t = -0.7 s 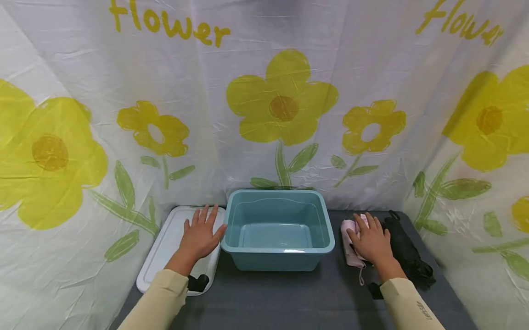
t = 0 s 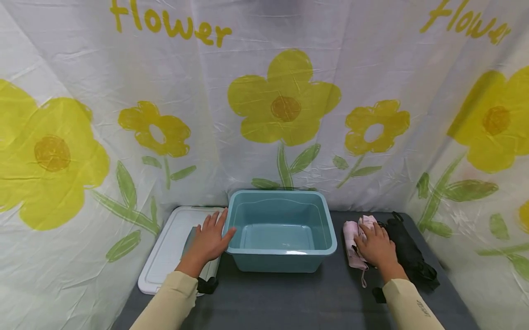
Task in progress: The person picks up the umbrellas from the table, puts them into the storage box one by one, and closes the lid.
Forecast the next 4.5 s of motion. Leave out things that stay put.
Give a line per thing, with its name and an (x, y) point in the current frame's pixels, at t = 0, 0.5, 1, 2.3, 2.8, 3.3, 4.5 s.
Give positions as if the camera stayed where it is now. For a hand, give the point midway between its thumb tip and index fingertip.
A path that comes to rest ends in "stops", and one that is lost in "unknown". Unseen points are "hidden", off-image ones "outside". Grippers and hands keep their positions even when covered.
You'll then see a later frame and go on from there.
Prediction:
loosely folded pink umbrella with black lining: (371, 235) (371, 235) (369, 235) (367, 232) (358, 223) (344, 209) (301, 198)
right hand: (353, 231) (355, 235) (354, 237) (358, 230) (351, 219) (338, 206) (296, 196)

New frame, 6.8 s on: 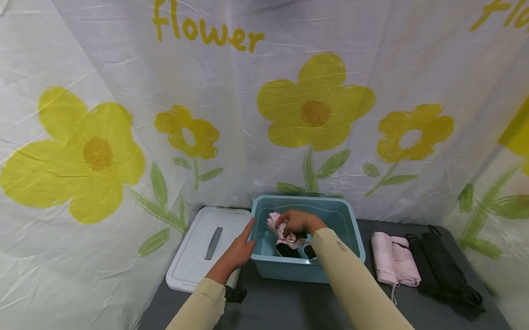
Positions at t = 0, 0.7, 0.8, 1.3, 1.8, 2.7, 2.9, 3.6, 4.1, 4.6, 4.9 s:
loosely folded pink umbrella with black lining: (284, 234) (280, 238) (279, 238) (274, 240) stops
right hand: (276, 231) (269, 237) (268, 237) (265, 239) (261, 226) (282, 220) (289, 220) (324, 224) (348, 226) (365, 232) (368, 238)

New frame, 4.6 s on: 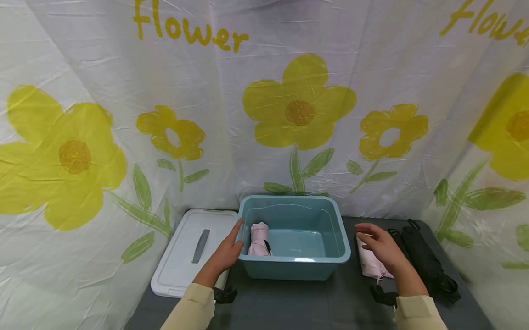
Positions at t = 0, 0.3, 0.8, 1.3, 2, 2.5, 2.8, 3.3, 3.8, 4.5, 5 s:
rolled pink umbrella with wrist cord: (369, 254) (369, 254) (369, 254) (369, 254) (364, 252) (364, 255) (366, 251) (366, 242) (365, 229) (350, 213) (327, 205)
right hand: (350, 228) (353, 234) (357, 243) (353, 244) (350, 248) (350, 250) (351, 245) (352, 237) (351, 224) (336, 210) (314, 204)

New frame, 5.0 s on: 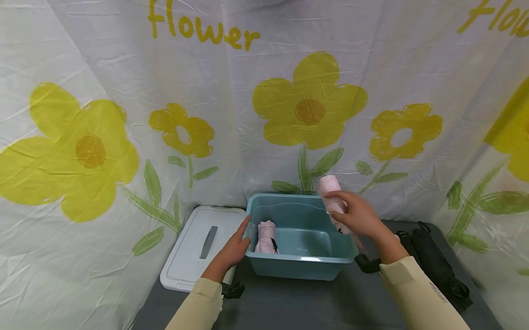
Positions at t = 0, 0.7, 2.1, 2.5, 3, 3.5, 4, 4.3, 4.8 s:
rolled pink umbrella with wrist cord: (336, 204) (303, 204) (292, 227) (291, 231) (287, 236) (284, 240) stops
right hand: (322, 204) (291, 206) (280, 228) (278, 233) (275, 233) (270, 229) (272, 223) (278, 222) (292, 220)

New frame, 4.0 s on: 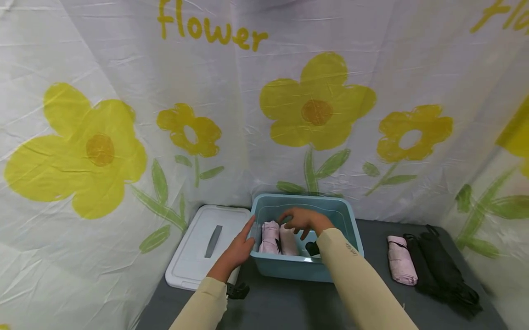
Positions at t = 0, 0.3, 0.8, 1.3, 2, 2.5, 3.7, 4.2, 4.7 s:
right hand: (277, 224) (283, 223) (297, 221) (320, 220) (361, 219) (373, 235) (383, 252) (382, 253) (381, 257)

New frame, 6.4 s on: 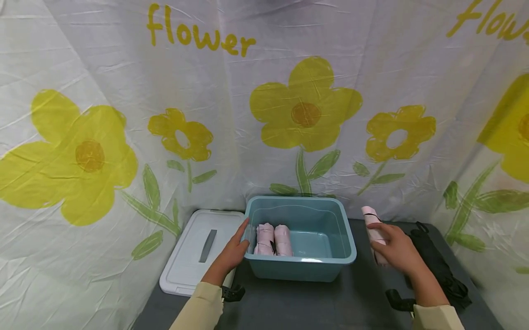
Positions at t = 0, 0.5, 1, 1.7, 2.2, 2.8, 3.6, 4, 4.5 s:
flat pink umbrella with black stripe: (376, 236) (367, 221) (350, 212) (321, 210) (312, 220) (307, 228) (303, 238) (300, 244) (300, 244)
right hand: (365, 234) (355, 219) (339, 211) (311, 211) (302, 221) (297, 229) (291, 236) (286, 231) (287, 226)

